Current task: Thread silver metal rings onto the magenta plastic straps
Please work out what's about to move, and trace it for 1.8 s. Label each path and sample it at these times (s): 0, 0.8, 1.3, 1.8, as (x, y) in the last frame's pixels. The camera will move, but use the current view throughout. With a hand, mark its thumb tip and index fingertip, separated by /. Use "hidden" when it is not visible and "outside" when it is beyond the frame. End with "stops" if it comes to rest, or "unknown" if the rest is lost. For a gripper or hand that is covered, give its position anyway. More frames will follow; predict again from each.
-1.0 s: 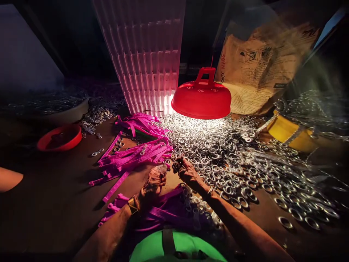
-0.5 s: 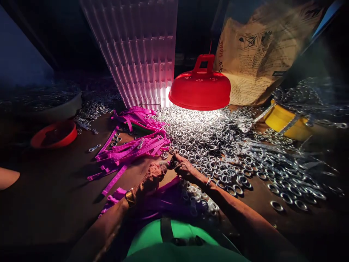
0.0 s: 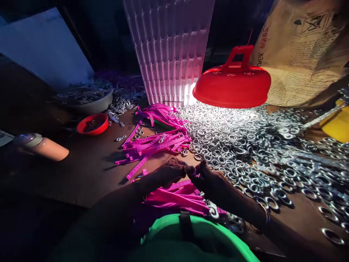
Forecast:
magenta plastic strap: (183, 172) (191, 189) (184, 186) hidden
silver metal ring: (196, 171) (196, 187) hidden hidden
left hand: (196, 169)/(186, 173) (201, 197)/(190, 201) (198, 203)/(195, 205) (152, 139)/(155, 140)
right hand: (192, 179)/(190, 171) (199, 203)/(200, 205) (191, 159)/(189, 157) (162, 136)/(160, 134)

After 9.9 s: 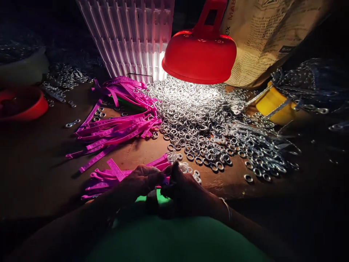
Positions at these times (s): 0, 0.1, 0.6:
left hand: (167, 172)/(158, 187) (165, 171)/(154, 185) (167, 179)/(159, 196)

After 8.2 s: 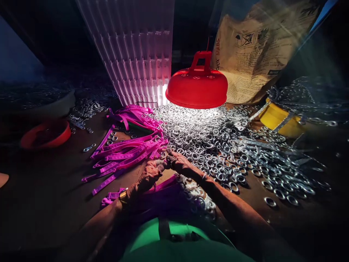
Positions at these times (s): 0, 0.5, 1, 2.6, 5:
magenta plastic strap: hidden (149, 185) (173, 205) (168, 210) hidden
silver metal ring: (167, 158) (173, 168) (183, 200) (173, 202) hidden
right hand: (166, 158)/(165, 161) (171, 178)/(165, 168) (181, 220)/(177, 206) (181, 237)/(177, 221) (257, 140)/(262, 142)

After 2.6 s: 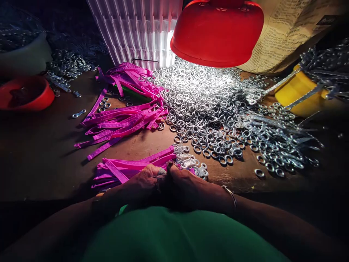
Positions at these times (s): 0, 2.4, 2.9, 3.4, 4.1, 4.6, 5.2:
left hand: (174, 185)/(161, 190) (133, 122)/(129, 112) unknown
right hand: (173, 199)/(170, 186) (266, 116)/(270, 118) (196, 114)/(203, 102) (188, 85)/(191, 87) (178, 134)/(174, 122) (177, 111)/(177, 102) (198, 101)/(193, 96)

